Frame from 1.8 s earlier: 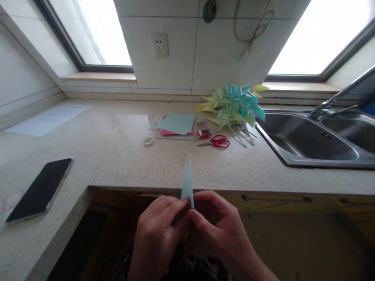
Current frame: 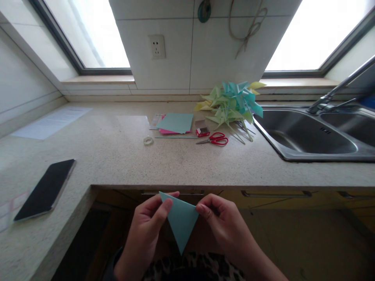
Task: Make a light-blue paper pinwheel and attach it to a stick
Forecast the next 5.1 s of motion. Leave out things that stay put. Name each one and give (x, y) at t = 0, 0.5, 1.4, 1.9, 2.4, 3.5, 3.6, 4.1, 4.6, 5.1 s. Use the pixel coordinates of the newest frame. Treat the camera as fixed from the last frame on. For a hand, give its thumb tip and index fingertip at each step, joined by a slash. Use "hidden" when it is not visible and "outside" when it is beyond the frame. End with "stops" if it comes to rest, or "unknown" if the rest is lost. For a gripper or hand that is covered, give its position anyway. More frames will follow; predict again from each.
folded light-blue paper triangle: (180, 219) (176, 174) (171, 151) (171, 150) (175, 151) (169, 151) stops
red-handled scissors: (213, 140) (211, 139) (200, 129) (181, 132) (186, 134) (188, 143) stops
left hand: (174, 200)/(178, 195) (177, 163)/(178, 167) (171, 142)/(165, 146) (171, 144)/(166, 148) (176, 147)/(178, 157) (172, 146)/(175, 158) stops
right hand: (196, 204)/(198, 216) (215, 143)/(209, 141) (202, 134)/(202, 135) (175, 143)/(182, 144) (180, 144)/(187, 146) (185, 152)/(193, 152) stops

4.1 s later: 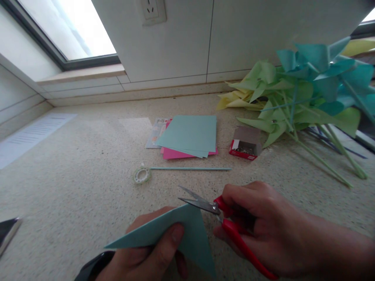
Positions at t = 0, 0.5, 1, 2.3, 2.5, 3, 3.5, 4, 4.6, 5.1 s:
folded light-blue paper triangle: (177, 232) (177, 231) (177, 231) (181, 213) (181, 210) (187, 225) (177, 218) (156, 205) (157, 213) (157, 205)
red-handled scissors: (224, 216) (224, 216) (223, 214) (228, 199) (230, 195) (242, 196) (249, 202) (265, 214) stops
left hand: (183, 226)/(192, 249) (186, 224)/(190, 257) (184, 224)/(193, 248) (179, 220)/(187, 256) (178, 218)/(184, 252) (146, 245)/(191, 221) (179, 224)/(196, 211) (160, 212)/(173, 216) (162, 220)/(178, 228) (160, 213)/(173, 224)
right hand: (214, 229)/(236, 227) (214, 229)/(237, 231) (213, 224)/(236, 226) (211, 236)/(218, 213) (212, 236)/(218, 208) (220, 211)/(229, 198) (236, 234)/(236, 210) (291, 265)/(271, 225) (293, 265)/(277, 226) (302, 272)/(276, 225)

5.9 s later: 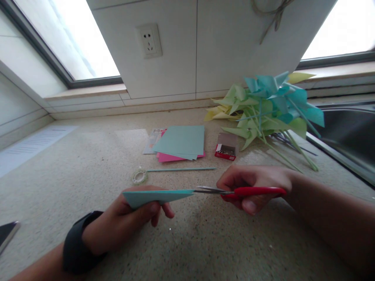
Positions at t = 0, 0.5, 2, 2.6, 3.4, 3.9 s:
folded light-blue paper triangle: (155, 196) (160, 204) (166, 224) (165, 222) (165, 221) (172, 228)
red-handled scissors: (234, 193) (234, 198) (234, 218) (231, 216) (231, 216) (234, 226)
left hand: (156, 207)/(169, 210) (153, 208)/(168, 192) (166, 233)/(187, 226) (165, 230)/(186, 220) (165, 228)/(188, 216) (173, 237)/(195, 227)
right hand: (253, 222)/(243, 204) (253, 231)/(242, 208) (266, 261)/(248, 231) (260, 253)/(249, 228) (260, 253)/(249, 226) (249, 259)/(249, 238)

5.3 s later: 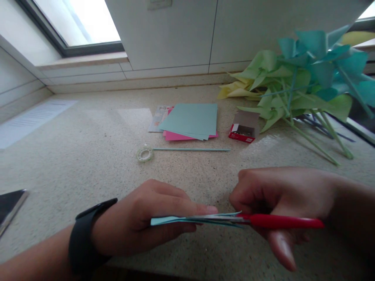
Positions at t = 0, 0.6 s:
right hand: (280, 270)/(268, 234) (285, 280)/(269, 236)

